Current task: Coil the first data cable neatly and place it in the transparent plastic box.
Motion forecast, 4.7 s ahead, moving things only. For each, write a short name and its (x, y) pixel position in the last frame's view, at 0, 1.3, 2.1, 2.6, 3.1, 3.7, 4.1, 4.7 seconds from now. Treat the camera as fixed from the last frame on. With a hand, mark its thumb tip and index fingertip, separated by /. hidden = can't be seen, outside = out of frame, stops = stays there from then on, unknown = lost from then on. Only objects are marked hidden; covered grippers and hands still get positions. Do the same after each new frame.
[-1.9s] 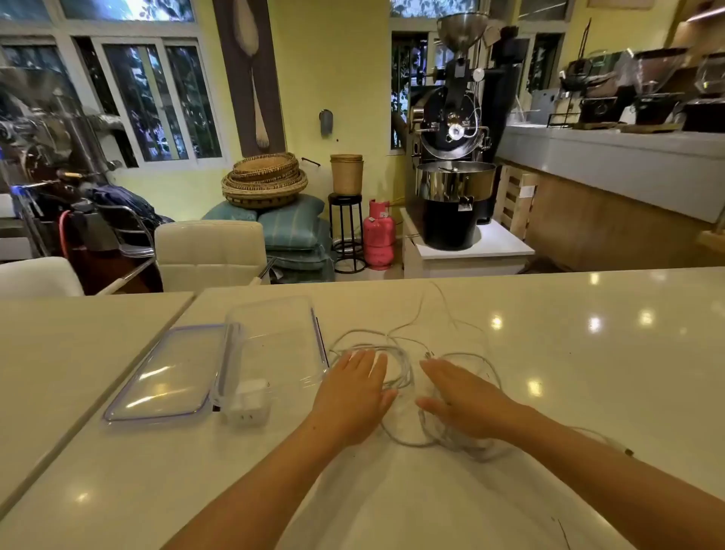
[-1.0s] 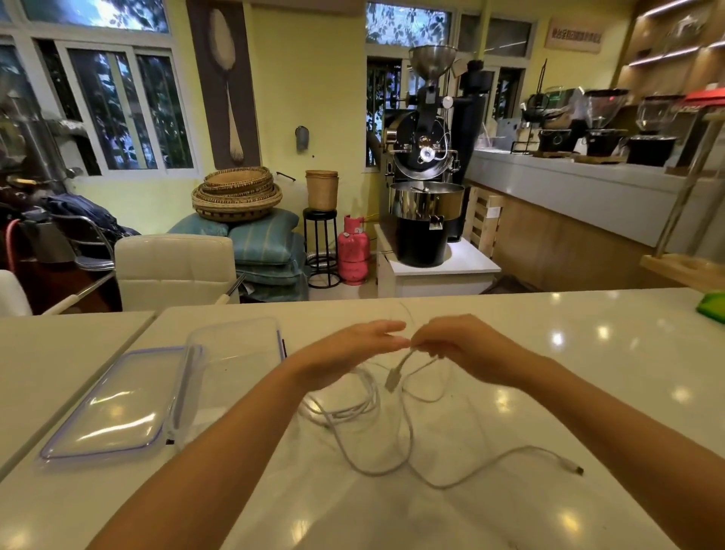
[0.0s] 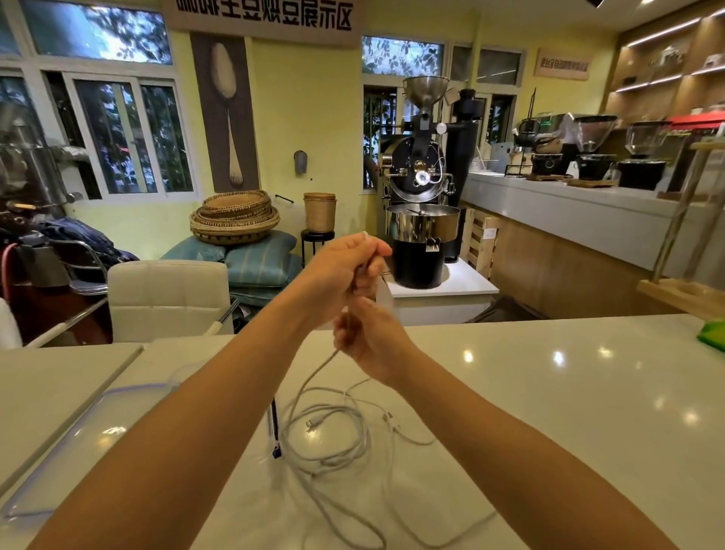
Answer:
grey data cable: (323, 369) (368, 297) (337, 316) (304, 296) (322, 296) (321, 270) (300, 285) (318, 300)
left hand: (376, 241)/(391, 255) (342, 255)/(357, 282) (340, 234)/(348, 251) (295, 245)/(301, 263) (325, 276)/(334, 296) (334, 231)/(334, 254) (308, 251)/(310, 272) (327, 276)/(330, 306)
right hand: (341, 290)/(337, 300) (341, 218)/(343, 221) (309, 301)/(310, 299) (324, 316)/(315, 319) (334, 237)/(341, 231) (295, 292)/(297, 303) (313, 308)/(314, 320) (325, 252)/(336, 244)

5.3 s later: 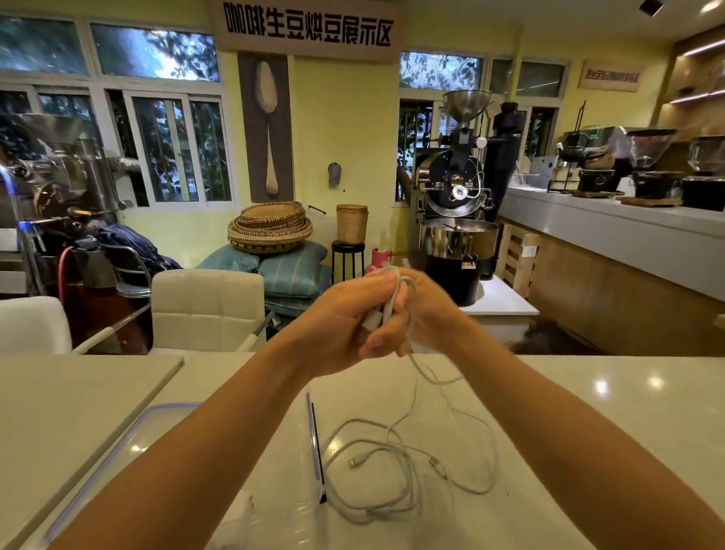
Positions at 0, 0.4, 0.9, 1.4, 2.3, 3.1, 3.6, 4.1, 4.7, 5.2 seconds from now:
grey data cable: (393, 308) (356, 311) (367, 338) (383, 319) (354, 311) (391, 339) (391, 344) (397, 346) (390, 347) (376, 345)
left hand: (400, 276)/(405, 310) (370, 271)/(378, 301) (382, 314)/(380, 356) (394, 291)/(388, 326) (370, 282)/(390, 309) (402, 314)/(430, 324) (390, 323)/(404, 336) (393, 325)/(405, 336) (384, 315)/(388, 322) (372, 312)/(374, 320)
right hand: (368, 277)/(369, 291) (350, 350)/(334, 352) (390, 315)/(393, 317) (401, 258)/(398, 259) (366, 355)/(372, 355) (388, 303)/(370, 315) (387, 295)/(391, 311) (393, 297)/(408, 298) (388, 315)/(384, 331) (382, 342)/(370, 336)

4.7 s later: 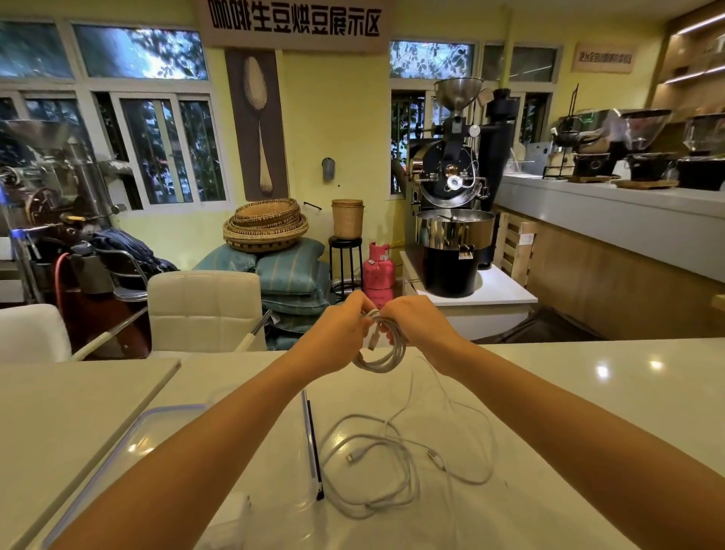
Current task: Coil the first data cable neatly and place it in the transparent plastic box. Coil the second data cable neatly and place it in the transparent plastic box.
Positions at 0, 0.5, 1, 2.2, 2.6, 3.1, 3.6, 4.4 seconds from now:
grey data cable: (379, 342) (366, 340) (358, 339) (251, 430) (254, 431) (252, 436) stops
left hand: (374, 309)/(378, 317) (363, 307)/(365, 315) (347, 320)/(343, 329) (239, 417)/(242, 410) (244, 419)/(246, 409) (239, 420)/(241, 410) (249, 424)/(251, 408) (306, 380)/(310, 382)
right hand: (379, 310)/(375, 326) (374, 337)/(361, 332) (356, 315)/(354, 310) (265, 417)/(266, 407) (263, 411)/(265, 407) (261, 423)/(266, 414) (260, 422)/(263, 410) (334, 367)/(334, 354)

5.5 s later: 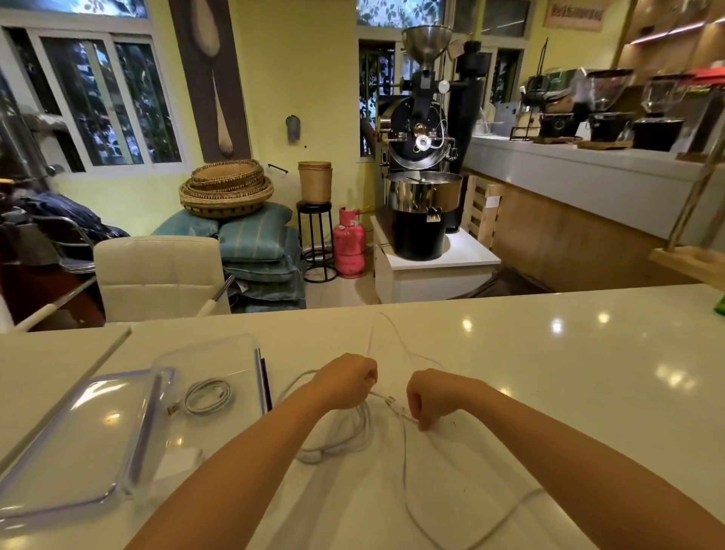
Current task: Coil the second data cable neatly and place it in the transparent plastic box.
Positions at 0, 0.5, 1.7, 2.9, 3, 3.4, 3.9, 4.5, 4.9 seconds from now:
thin white data cable: (404, 417) (398, 403) (339, 247) (324, 231) (320, 231) (338, 220) (348, 213) (334, 224) (352, 219)
left hand: (367, 371)/(371, 377) (404, 335)/(412, 334) (345, 199)/(347, 209) (340, 188)/(344, 203) (331, 193)/(335, 207) (340, 205)/(360, 230) (355, 181)/(368, 202) (332, 213)/(337, 235) (359, 199)/(370, 224)
right hand: (418, 429)/(414, 414) (409, 335)/(403, 338) (334, 272)/(337, 287) (311, 275)/(307, 295) (313, 274)/(314, 289) (338, 191)/(352, 191) (330, 218)/(323, 238) (336, 201)/(342, 217) (345, 177)/(351, 201)

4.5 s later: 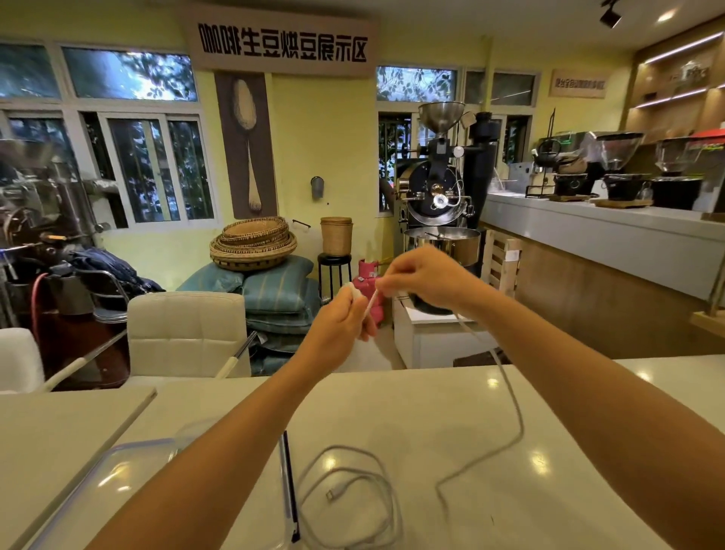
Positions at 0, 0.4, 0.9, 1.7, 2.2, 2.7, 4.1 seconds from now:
thin white data cable: (367, 308) (386, 308) (349, 302) (395, 327) (373, 314) (365, 319) (381, 325)
left hand: (363, 291)/(368, 314) (390, 282)/(403, 309) (356, 269)/(360, 289) (403, 303)/(407, 335) (377, 275)/(388, 297) (372, 302)/(370, 322) (385, 289)/(392, 316)
right hand: (368, 282)/(373, 297) (377, 260)/(382, 284) (339, 354)/(339, 380) (395, 272)/(409, 284) (348, 344)/(350, 364) (371, 335)/(375, 345) (369, 331)/(371, 324)

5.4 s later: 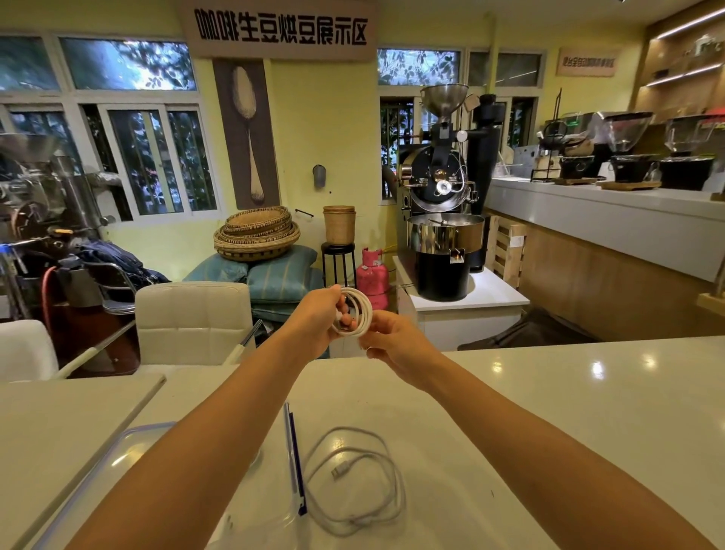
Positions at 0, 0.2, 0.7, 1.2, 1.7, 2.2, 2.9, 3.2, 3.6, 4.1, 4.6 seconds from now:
thin white data cable: (352, 312) (351, 312) (349, 315) (346, 317) (347, 317) (352, 321) (348, 322) (349, 325) (348, 328) (351, 334) (349, 340)
left hand: (337, 285)/(346, 301) (334, 285)/(347, 298) (333, 295)/(347, 308) (335, 299)/(349, 311) (330, 294)/(341, 309) (337, 294)/(348, 315) (335, 296)/(344, 313) (338, 301)/(347, 315) (334, 302)/(344, 315) (334, 311)/(342, 328) (337, 320)/(344, 336)
right hand: (358, 337)/(348, 326) (354, 334)/(343, 325) (347, 325)/(339, 330) (345, 332)/(341, 332) (349, 339)/(353, 350) (369, 326)/(374, 330) (368, 319)/(358, 316) (360, 332)/(354, 328) (352, 325)/(347, 327) (348, 333)/(356, 334) (346, 345)/(354, 341)

